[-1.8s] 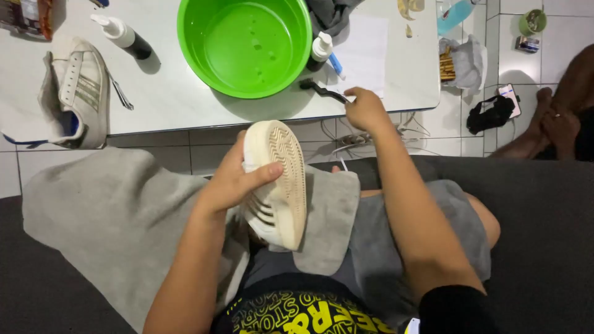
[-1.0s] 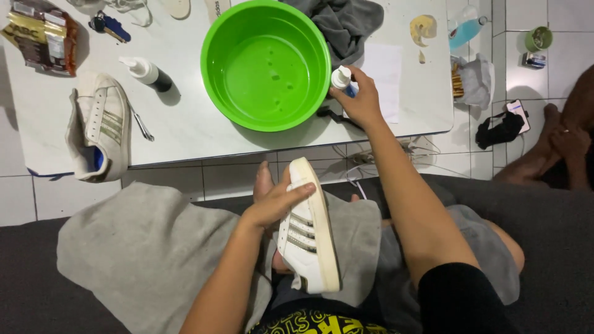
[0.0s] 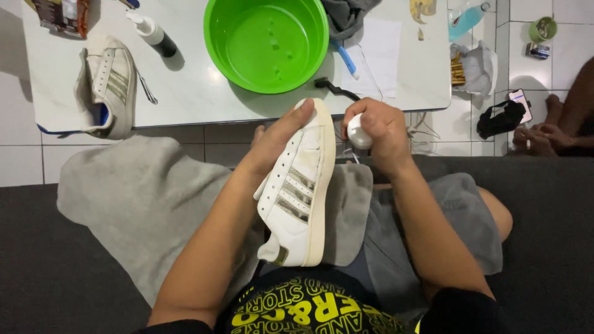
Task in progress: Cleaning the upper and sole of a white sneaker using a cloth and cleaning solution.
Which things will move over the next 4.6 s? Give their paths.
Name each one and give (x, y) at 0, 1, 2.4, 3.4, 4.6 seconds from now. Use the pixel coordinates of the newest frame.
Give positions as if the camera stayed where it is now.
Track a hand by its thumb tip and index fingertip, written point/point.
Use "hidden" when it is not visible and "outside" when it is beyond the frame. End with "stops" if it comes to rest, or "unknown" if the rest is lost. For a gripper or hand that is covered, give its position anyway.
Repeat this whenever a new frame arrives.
white sneaker with metallic stripes: (299, 186) (323, 191) (297, 206) (294, 185) (280, 239)
dark pump bottle with white top: (359, 133) (377, 142) (328, 78) stops
dark gray cleaning cloth: (347, 14) (347, 14) (347, 14) outside (407, 224)
left hand: (314, 90)/(314, 93) (346, 121)/(265, 135) (316, 143)/(319, 146) (319, 127)/(321, 140) (306, 163)/(317, 163)
right hand: (357, 115)/(338, 124) (368, 123)/(358, 135) (348, 100)/(343, 65) outside (317, 216)/(312, 207)

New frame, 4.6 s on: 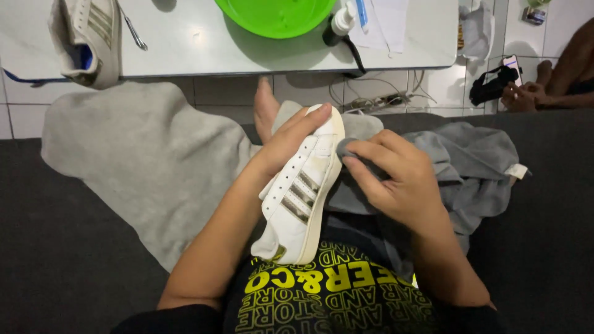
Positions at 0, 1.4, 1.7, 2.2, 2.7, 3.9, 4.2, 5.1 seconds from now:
white sneaker with metallic stripes: (300, 188) (299, 191) (293, 188) (292, 174) (300, 148) (301, 146) (301, 146) (305, 143)
dark gray cleaning cloth: (427, 172) (422, 176) (425, 171) (412, 169) (411, 148) (416, 142) (421, 142) (420, 138)
left hand: (332, 106)/(337, 111) (327, 113)/(341, 134) (314, 114)/(326, 132) (311, 86)/(262, 80) (320, 68)/(269, 74) (318, 78)/(267, 74) (312, 81)/(268, 74) (310, 57)/(268, 72)
right hand: (349, 157)/(344, 148) (339, 132)/(338, 129) (331, 155)/(328, 147) (334, 131)/(328, 125) (339, 107)/(334, 100) (338, 107)/(333, 101) (331, 126)/(326, 119) (338, 107)/(332, 102)

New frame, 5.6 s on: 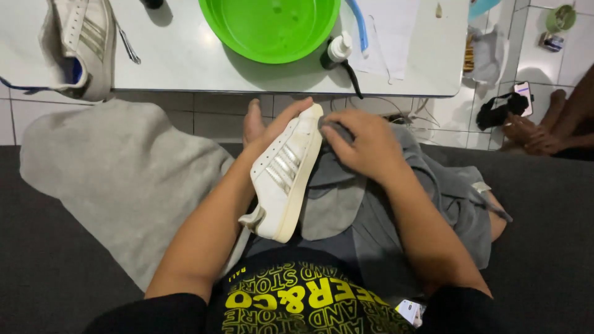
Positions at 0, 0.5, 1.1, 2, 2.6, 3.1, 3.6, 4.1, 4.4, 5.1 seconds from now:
left hand: (301, 121)/(255, 95) (306, 110)/(254, 93) (305, 106)/(254, 90) (311, 91)/(251, 92) (311, 100)/(257, 89) (310, 103)/(253, 98) (309, 113)/(257, 99) (310, 114)/(258, 95) (305, 106)/(256, 94) (310, 97)/(260, 96)
right hand: (324, 129)/(323, 122) (322, 118)/(321, 112) (313, 149)/(309, 140) (317, 145)/(314, 139) (313, 161)/(307, 154) (311, 166)/(305, 159) (312, 162)/(307, 151) (323, 138)/(320, 131) (303, 177)/(299, 171) (324, 115)/(326, 108)

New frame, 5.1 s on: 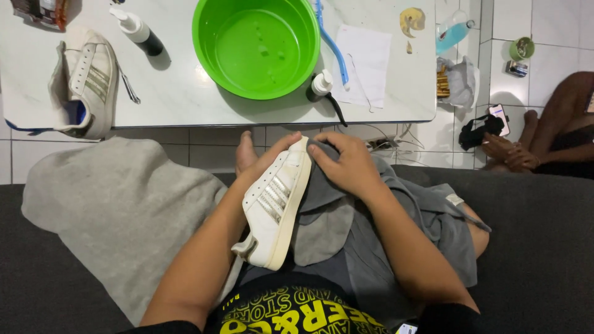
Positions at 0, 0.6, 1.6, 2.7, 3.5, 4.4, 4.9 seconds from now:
white sneaker with metallic stripes: (277, 203) (276, 201) (282, 213) (281, 216) (282, 206) (269, 264) (274, 212)
dark gray cleaning cloth: (394, 195) (391, 196) (396, 202) (395, 198) (396, 203) (376, 298) outside
left hand: (294, 132)/(251, 132) (299, 130)/(243, 130) (318, 143)/(301, 141) (317, 144)/(318, 153) (305, 137)/(313, 138) (278, 191)/(289, 203) (285, 133)/(276, 116)
right hand: (309, 147)/(311, 140) (305, 163)/(304, 159) (317, 140)/(315, 140) (316, 138)/(314, 139) (308, 154)/(310, 146) (283, 264)/(283, 248) (241, 332)/(246, 312)

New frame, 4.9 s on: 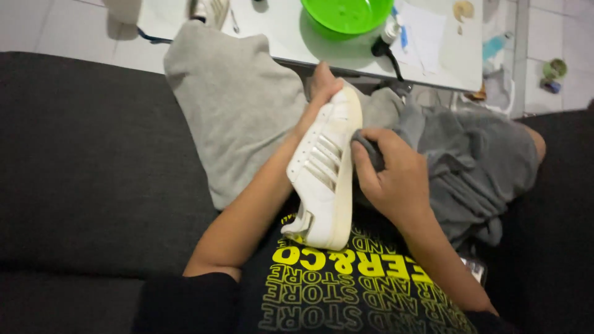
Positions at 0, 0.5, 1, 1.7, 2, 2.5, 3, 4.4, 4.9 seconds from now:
white sneaker with metallic stripes: (326, 167) (330, 180) (350, 180) (349, 73) (372, 5) outside (329, 33) (365, 38) (339, 18)
dark gray cleaning cloth: (441, 162) (438, 167) (451, 143) (454, 77) (421, 33) (363, 8) outside (410, 50) (373, 11)
left hand: (352, 89)/(344, 76) (354, 116)/(355, 114) (348, 109)/(369, 118) (355, 16)/(362, 20) outside outside outside (382, 8)/(377, 8) outside
right hand: (356, 143)/(358, 134) (356, 160)/(360, 147) (383, 141)/(382, 135) (387, 80)/(384, 74) (404, 9)/(406, 5) outside outside (392, 48)/(411, 31) outside

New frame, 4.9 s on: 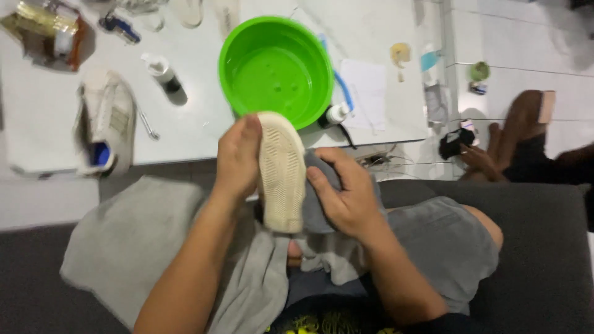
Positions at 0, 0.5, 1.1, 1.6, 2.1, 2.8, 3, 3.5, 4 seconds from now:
white sneaker with metallic stripes: (280, 173) (290, 186) (299, 203) (290, 187) (288, 184) (280, 183) (283, 180) (279, 181) (276, 181)
dark gray cleaning cloth: (322, 193) (307, 169) (329, 186) (331, 201) (324, 209) (331, 201) stops
left hand: (250, 115)/(273, 129) (261, 115)/(290, 131) (298, 141)/(313, 156) (272, 121)/(284, 140) (289, 129)/(287, 135) (277, 122)/(276, 133) (273, 119)/(276, 124) (265, 118)/(269, 127) (261, 118)/(265, 129)
right hand: (310, 165)/(311, 154) (291, 131)/(290, 121) (308, 151)/(306, 143) (307, 191)/(317, 187) (308, 184)/(312, 181) (295, 196)/(302, 192) (302, 243)/(309, 238) (299, 225)/(305, 219) (305, 235)/(305, 226)

